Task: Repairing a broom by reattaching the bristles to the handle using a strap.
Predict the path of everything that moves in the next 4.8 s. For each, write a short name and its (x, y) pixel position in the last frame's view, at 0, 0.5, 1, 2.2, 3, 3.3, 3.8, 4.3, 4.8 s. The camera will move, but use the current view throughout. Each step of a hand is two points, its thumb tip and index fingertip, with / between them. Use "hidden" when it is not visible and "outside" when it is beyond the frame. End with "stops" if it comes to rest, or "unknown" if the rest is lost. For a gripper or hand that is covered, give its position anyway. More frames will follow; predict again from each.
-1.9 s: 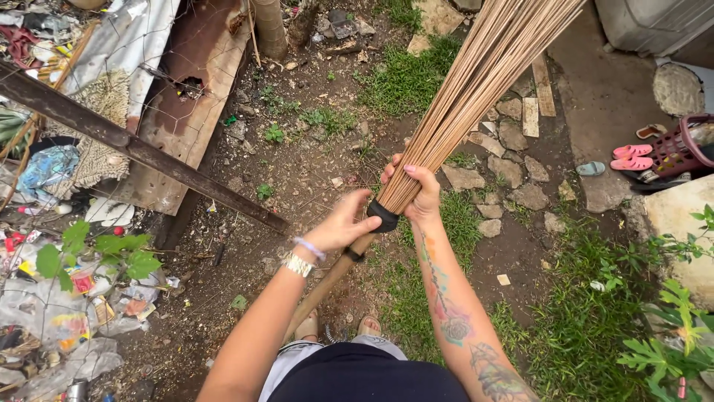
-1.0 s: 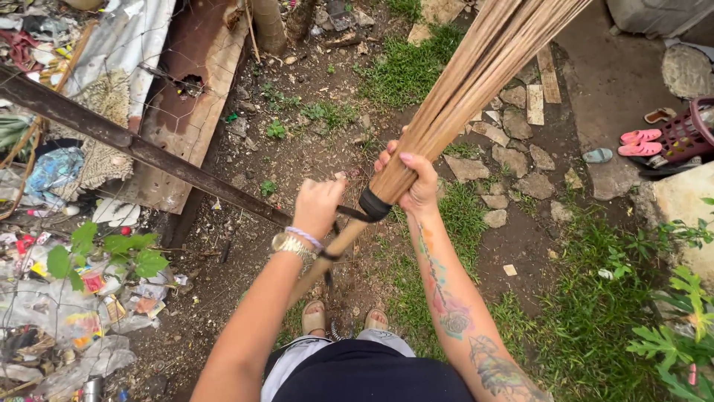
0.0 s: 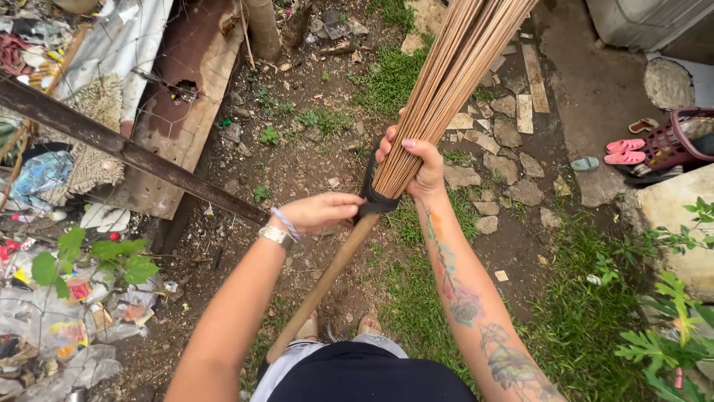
bundle of broom bristles: (452, 76) (436, 71) (460, 74) (508, 40) outside outside (535, 7) (551, 17) (534, 8)
wooden broom handle: (321, 288) (353, 253) (321, 288) (389, 197) (391, 115) (392, 118) (419, 107) (401, 130) (416, 119)
black rubber strap: (377, 202) (380, 206) (382, 203) (435, 137) (424, 91) (442, 60) (454, 84) (450, 104) (450, 97)
left hand: (356, 209)/(373, 206) (386, 294)/(397, 278) (369, 190)/(389, 204) (452, 144)/(438, 146) (416, 83)/(410, 96) (440, 84)/(434, 81) (417, 122)/(417, 123) (451, 109)/(444, 107) (453, 80)/(449, 97)
right hand: (409, 143)/(400, 113) (393, 149)/(386, 141) (410, 145)/(408, 121) (451, 110)/(450, 111) (439, 43)/(438, 45) (451, 36)/(448, 39) (473, 55)/(471, 57) (473, 71)/(467, 73) (468, 65)/(459, 68)

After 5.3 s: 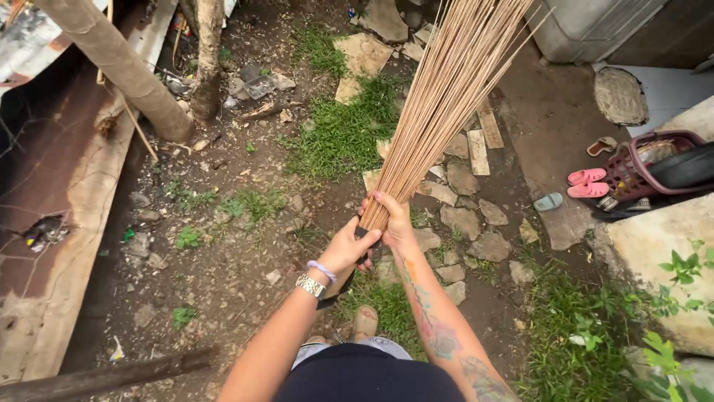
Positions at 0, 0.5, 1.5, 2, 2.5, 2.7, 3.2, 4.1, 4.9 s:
bundle of broom bristles: (441, 100) (453, 74) (456, 60) (482, 57) (492, 52) (499, 53) (482, 66) (469, 35) (497, 25)
wooden broom handle: (332, 290) (333, 277) (314, 239) (313, 225) (303, 221) (305, 215) (316, 203) (315, 188) (318, 162)
black rubber strap: (363, 233) (381, 209) (367, 191) (379, 176) (385, 159) (397, 155) (378, 169) (389, 146) (408, 128)
left hand: (379, 231)/(373, 227) (349, 212)/(362, 224) (339, 200)/(353, 213) (305, 222)/(316, 223) (367, 221)/(364, 221) (349, 253)/(344, 247) (276, 186)/(274, 182) (281, 225)/(288, 215) (252, 229)/(259, 230)
right hand: (377, 192)/(371, 192) (396, 161)/(388, 163) (392, 136)/(385, 136) (412, 123)/(405, 126) (416, 111)/(413, 113) (432, 102)/(429, 103) (419, 105)/(412, 109) (422, 67)/(422, 66) (450, 51)/(449, 50)

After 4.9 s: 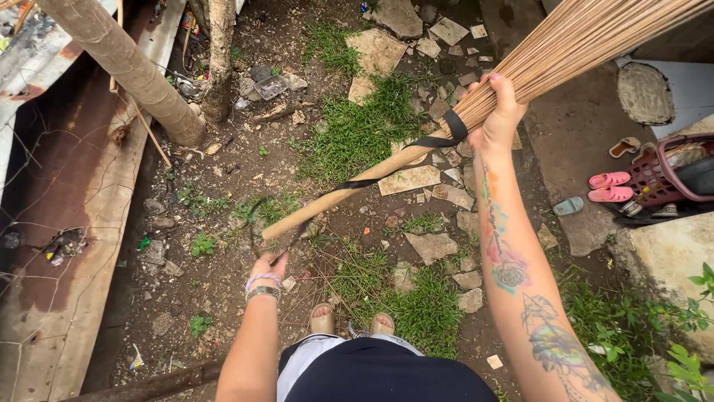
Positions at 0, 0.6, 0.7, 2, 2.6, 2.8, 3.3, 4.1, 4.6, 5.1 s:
bundle of broom bristles: (552, 50) (535, 43) (528, 45) (499, 43) (486, 66) (479, 76) (487, 82) (508, 104) (593, 115) (591, 92)
wooden broom handle: (348, 190) (367, 223) (373, 224) (374, 217) (353, 254) (348, 280) (344, 292) (369, 265) (425, 255) (432, 217)
black rubber strap: (433, 142) (431, 160) (433, 160) (427, 158) (399, 187) (399, 215) (396, 226) (405, 232) (479, 209) (490, 169)
left hand: (273, 248)/(279, 247) (335, 238)/(342, 237) (334, 242)/(339, 239) (410, 332)/(412, 288) (421, 180)/(403, 161) (420, 203)/(396, 159) (424, 217)/(410, 198) (435, 221)/(421, 197) (482, 234)/(477, 217) (481, 196)/(480, 180)
right hand: (496, 76)/(494, 74) (486, 77)/(478, 75) (483, 80)/(481, 73) (439, 101)/(467, 83) (421, 143)/(413, 140) (417, 158)/(412, 152) (414, 173)/(413, 164) (424, 176)/(424, 174) (506, 166)/(503, 167) (519, 130)/(515, 132)

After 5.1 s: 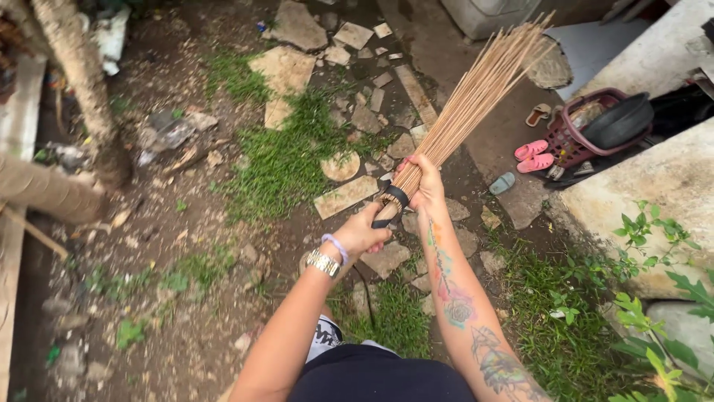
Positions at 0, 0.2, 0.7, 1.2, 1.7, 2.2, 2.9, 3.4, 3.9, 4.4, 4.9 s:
bundle of broom bristles: (469, 104) (458, 82) (462, 34) (498, 29) outside outside outside outside outside outside outside
wooden broom handle: (346, 268) (331, 219) (310, 150) (349, 90) (371, 16) outside outside outside outside outside outside
black rubber strap: (394, 201) (383, 165) (368, 108) (376, 76) outside outside outside outside outside outside outside
left hand: (390, 234)/(388, 214) (361, 209)/(364, 182) (357, 120)/(362, 124) (367, 81)/(366, 92) outside/(389, 1) outside outside outside outside outside outside
right hand: (412, 154)/(410, 156) (409, 121)/(406, 127) (402, 74)/(401, 78) (458, 44)/(455, 49) outside outside outside outside outside outside outside

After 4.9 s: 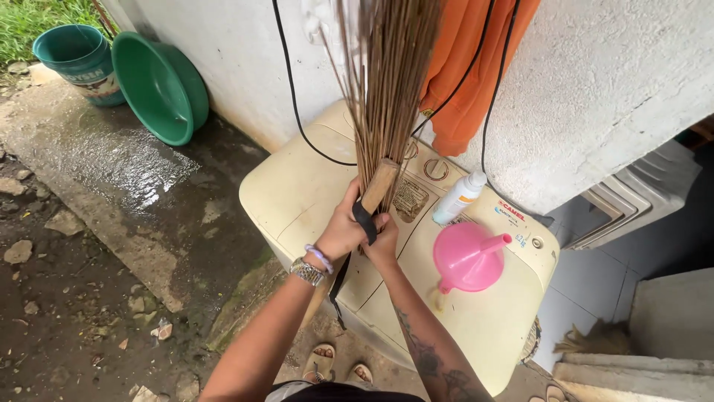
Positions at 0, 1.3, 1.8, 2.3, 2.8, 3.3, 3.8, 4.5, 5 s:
bundle of broom bristles: (388, 95) (627, 262) outside outside outside outside (450, 173) (423, 145) (431, 149)
wooden broom handle: (346, 240) (348, 315) (344, 396) outside outside outside (317, 239) (314, 240) (312, 247)
black rubber strap: (365, 221) (368, 307) outside outside outside outside (325, 236) (323, 216) (330, 217)
left hand: (387, 217)/(372, 175) (397, 293)/(413, 290) outside outside outside outside (359, 247)/(378, 225) (353, 226)/(353, 220) (361, 226)/(365, 215)
right hand: (361, 228)/(370, 219) (441, 284)/(446, 274) outside outside outside outside (345, 236)/(348, 229) (344, 227)/(356, 215) (346, 220)/(366, 206)

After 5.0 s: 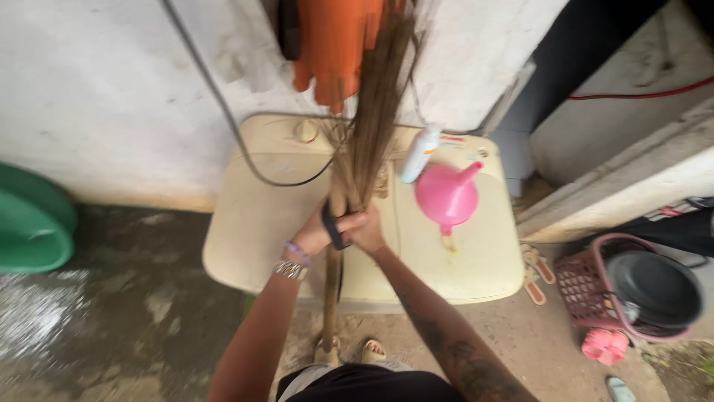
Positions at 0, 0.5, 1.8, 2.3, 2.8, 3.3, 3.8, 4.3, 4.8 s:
bundle of broom bristles: (374, 117) (358, 104) (428, 145) (423, 154) (426, 148) (512, 192) (506, 236) (495, 231) (484, 224)
wooden broom handle: (334, 262) (332, 255) (319, 274) (317, 267) (331, 264) (367, 284) (395, 303) stops
black rubber strap: (331, 227) (332, 220) (332, 247) (340, 249) (349, 252) (383, 283) (410, 294) (409, 305) (407, 303)
left hand: (366, 218)/(359, 206) (357, 203)/(350, 197) (356, 239)/(348, 226) (350, 239)/(344, 227) (360, 245)/(355, 232) (406, 286)/(405, 264) (425, 296)/(418, 263) (427, 295)/(416, 282) (405, 300)/(400, 273)
right hand: (336, 221)/(346, 198) (330, 218)/(336, 220) (365, 191)/(362, 191) (363, 202)/(363, 194) (373, 205)/(361, 200) (424, 245)/(426, 232) (444, 261)/(437, 257) (442, 249)/(436, 250) (429, 255)/(425, 255)

